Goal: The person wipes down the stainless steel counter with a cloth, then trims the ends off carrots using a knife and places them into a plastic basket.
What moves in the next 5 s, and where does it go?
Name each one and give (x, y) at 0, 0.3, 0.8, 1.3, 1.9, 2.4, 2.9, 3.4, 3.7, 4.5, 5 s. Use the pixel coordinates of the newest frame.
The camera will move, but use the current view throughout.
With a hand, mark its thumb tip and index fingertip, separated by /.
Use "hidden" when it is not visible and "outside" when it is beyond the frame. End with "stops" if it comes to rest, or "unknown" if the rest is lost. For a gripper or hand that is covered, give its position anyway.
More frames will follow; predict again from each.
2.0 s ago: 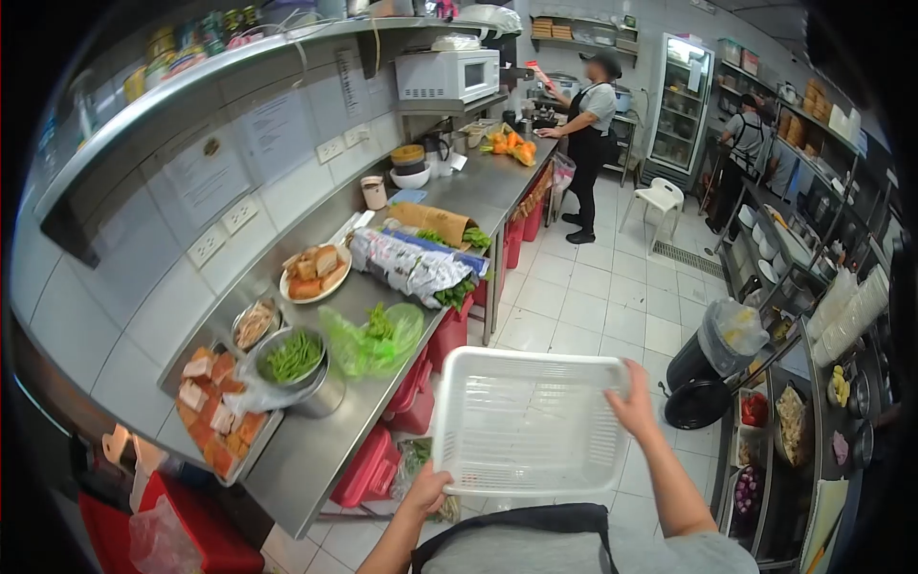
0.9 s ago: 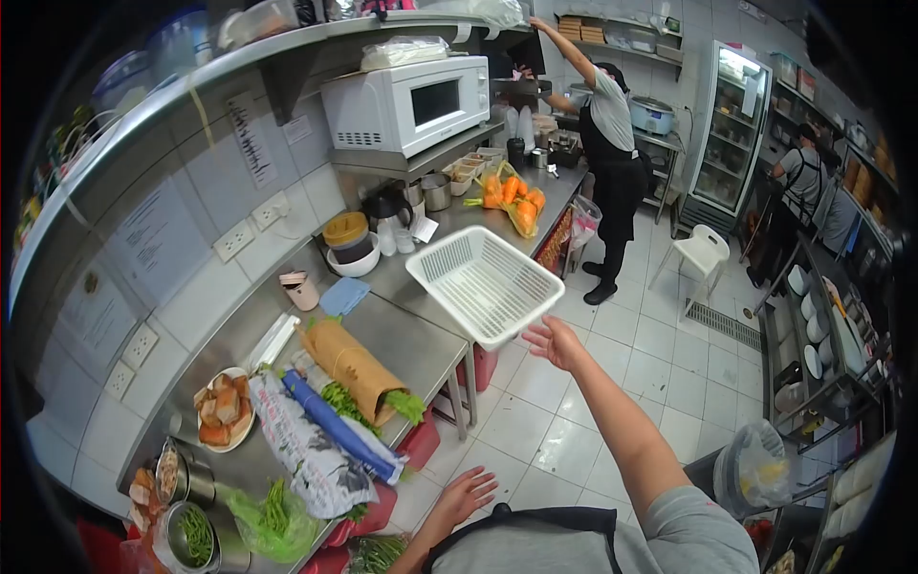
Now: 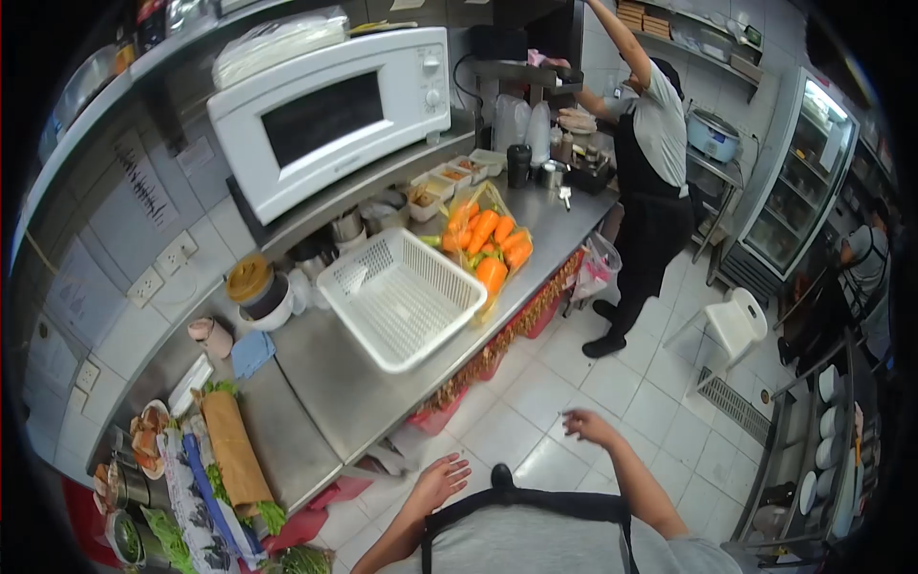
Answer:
left hand: (452, 466)/(456, 456) (524, 357)/(527, 353) (495, 510)/(488, 507) (580, 573)/(577, 573) outside outside unknown
right hand: (567, 426)/(563, 416) (614, 410)/(618, 402) (538, 372)/(532, 366) (511, 444)/(506, 442) (442, 509)/(443, 504) outside outside outside unknown

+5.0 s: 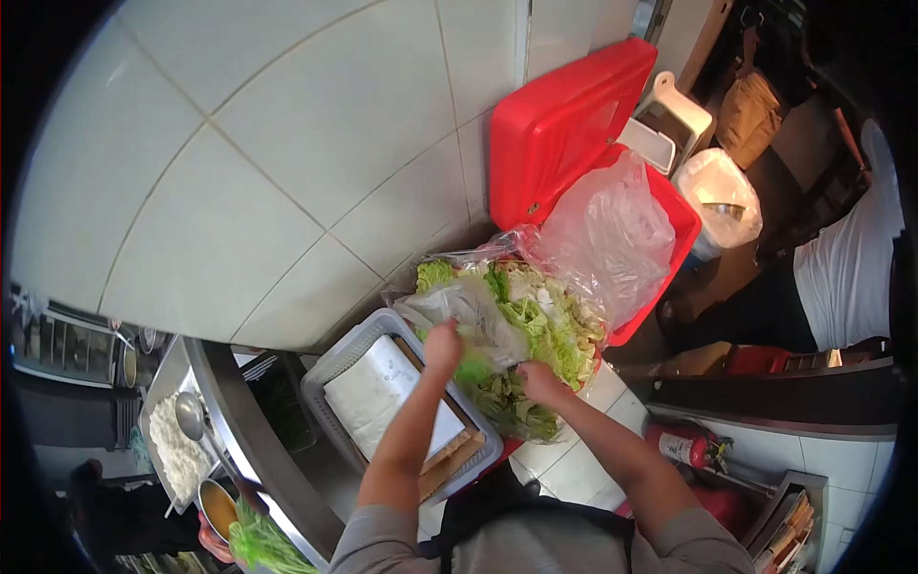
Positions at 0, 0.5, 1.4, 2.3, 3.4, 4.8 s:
steel cleaver: hidden hidden (541, 374) outside outside hidden
left hand: (453, 337)/(456, 330) (466, 348)/(470, 323) (477, 336)/(480, 326) (635, 552)/(653, 530) outside unknown
right hand: (524, 380)/(518, 375) (500, 341)/(493, 329) (574, 441)/(558, 418) outside outside unknown

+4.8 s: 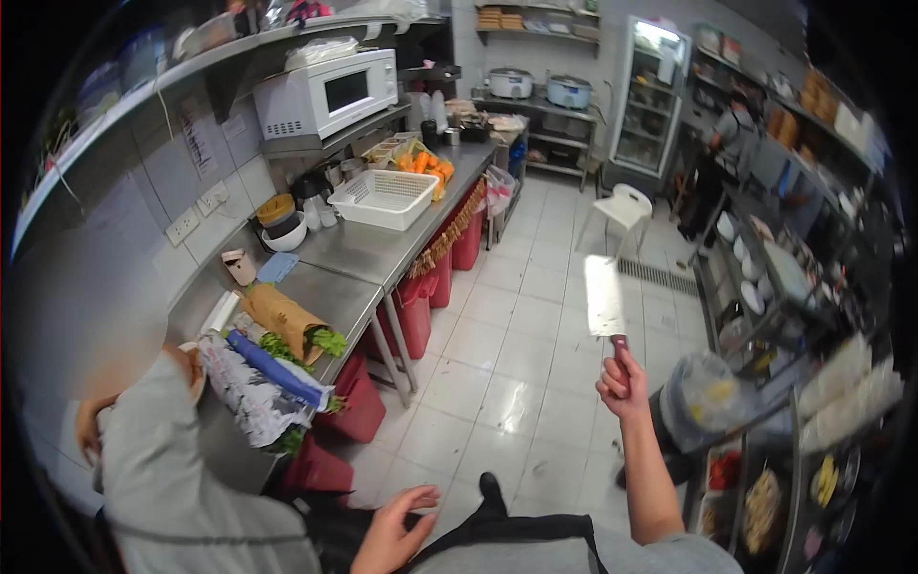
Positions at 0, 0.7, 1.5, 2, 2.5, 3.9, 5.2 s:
steel cleaver: (607, 304) (652, 207) (531, 150) (488, 135) (467, 128) (437, 116) (449, 131)
yellow plastic bag of carrots: (425, 166) (425, 166) (425, 166) (425, 161) (431, 147) stops
tapered carrot: hidden hidden hidden (411, 198) (411, 198) (422, 173) (377, 229)
left hand: (436, 517)/(434, 490) (518, 258)/(515, 248) (466, 165)/(448, 152) (445, 174)/(420, 170) (450, 149)/(430, 152) (439, 148)/(429, 148) (394, 215)/(383, 222)
right hand: (624, 351)/(620, 350) (657, 228)/(657, 236) (541, 159)/(539, 157) (504, 140)/(499, 139) (482, 129)/(477, 130) (458, 121)/(452, 118) (468, 133)/(462, 132)

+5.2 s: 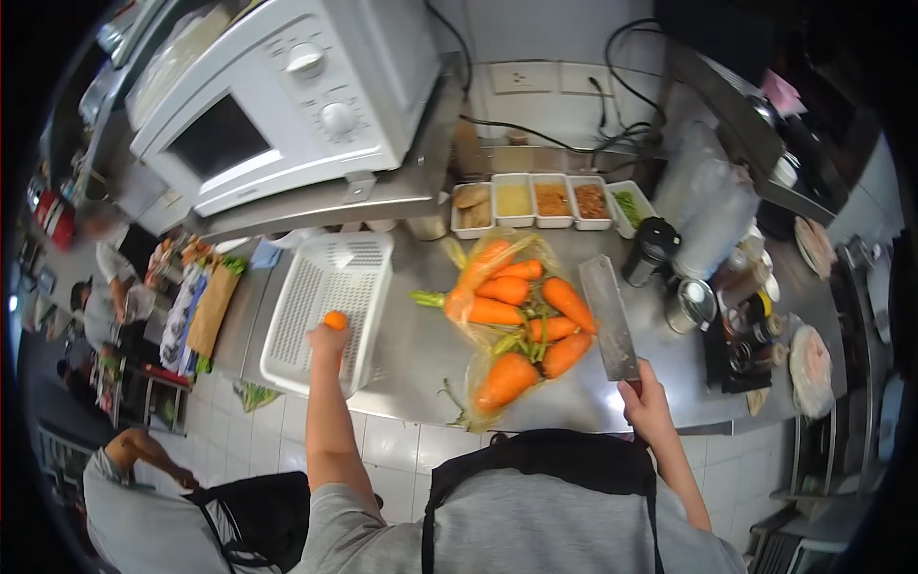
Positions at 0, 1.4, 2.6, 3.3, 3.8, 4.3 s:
steel cleaver: (611, 326) (567, 344) (545, 346) (546, 284) (530, 311) (545, 296)
tapered carrot: (334, 321) (338, 342) stops
long carrot: (569, 304) (483, 339) (498, 328) (498, 327) (502, 339) (494, 331)
left hand: (349, 335)/(329, 328) (488, 365)/(473, 332) (511, 353)/(497, 309) (507, 352)/(492, 306) (513, 361)/(501, 315) (502, 351)/(485, 313)
right hand: (622, 386)/(626, 365) (591, 402)/(591, 381) (570, 382)/(570, 363) (582, 358)/(588, 340) (568, 369)/(570, 351) (576, 358)/(576, 335)

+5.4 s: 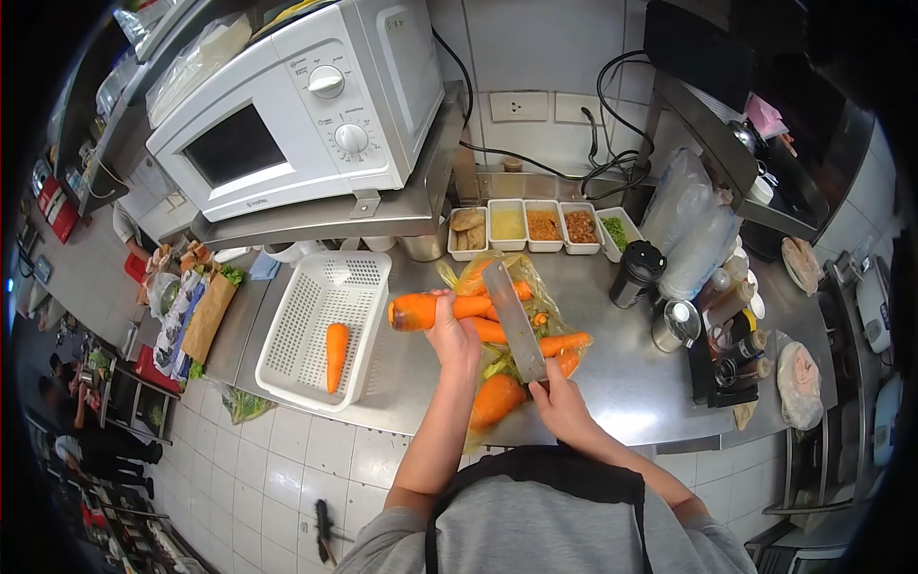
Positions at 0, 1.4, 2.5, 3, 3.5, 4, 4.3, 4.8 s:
steel cleaver: (516, 327) (524, 387) (509, 378) (561, 362) (602, 364) (592, 379) (585, 373) (576, 376)
long carrot: (438, 309) (361, 335) stops
large thick carrot: (495, 400) (495, 391) (444, 382) (325, 343) (336, 361) stops
short carrot: (565, 364) (565, 364) (565, 364) (565, 364) (564, 362) (547, 373) (536, 378) (450, 381)
left hand: (450, 293)/(435, 293) (505, 411)/(478, 374) (466, 398)/(442, 365) (345, 355)/(316, 345) (560, 379)/(551, 360) (548, 398)/(534, 361) (537, 404)/(520, 367) (458, 374)/(442, 368)
right hand: (533, 384)/(540, 368) (565, 430)/(564, 411) (541, 411)/(544, 398) (588, 411)/(591, 402) (617, 410)/(625, 403) (612, 425)/(620, 414) (607, 416)/(614, 406) (600, 423)/(606, 410)

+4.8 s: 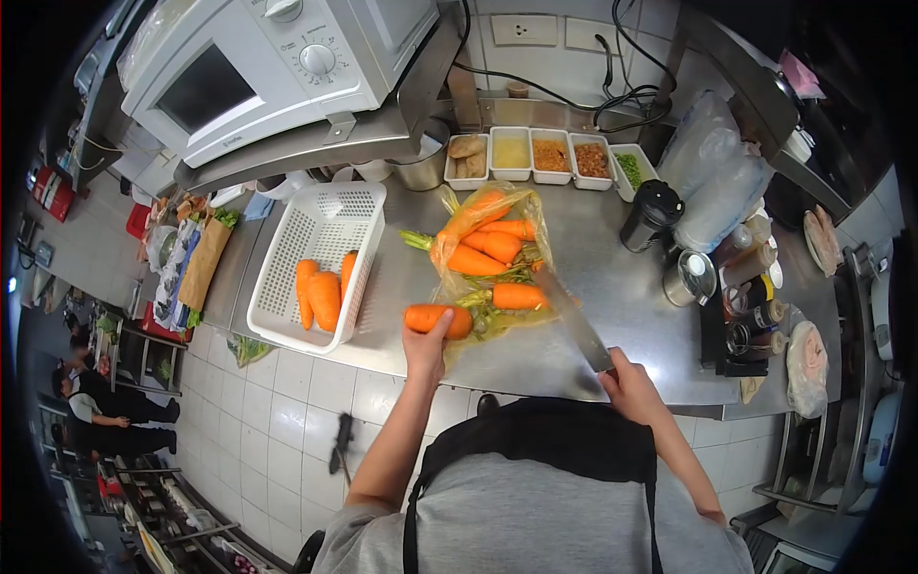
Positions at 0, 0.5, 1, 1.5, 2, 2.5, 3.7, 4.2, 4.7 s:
steel cleaver: (577, 323) (525, 338) (500, 337) (523, 335) (525, 339) (503, 336) (594, 323) (611, 314) (594, 302)
short carrot: (438, 320) (443, 333) (460, 330) (407, 321) (450, 334) (452, 334) (292, 300) stops
slender carrot: (522, 297) (522, 297) (522, 297) (522, 297) (522, 297) (522, 297) (537, 295) (521, 281) (472, 277)
left hand: (449, 312)/(432, 305) (456, 352)/(432, 316) (471, 345)/(450, 317) (417, 329)/(399, 302) (456, 350)/(439, 326) (456, 352)/(441, 325) (525, 302)/(539, 278) (511, 312)/(508, 272) (483, 302)/(458, 275)
right hand: (599, 378)/(608, 364) (564, 382)/(566, 365) (531, 382)/(536, 370) (559, 374)/(563, 362) (558, 386)/(562, 371) (526, 369)/(532, 356) (608, 378)/(616, 369) (622, 369)/(634, 362) (621, 342)/(626, 329)

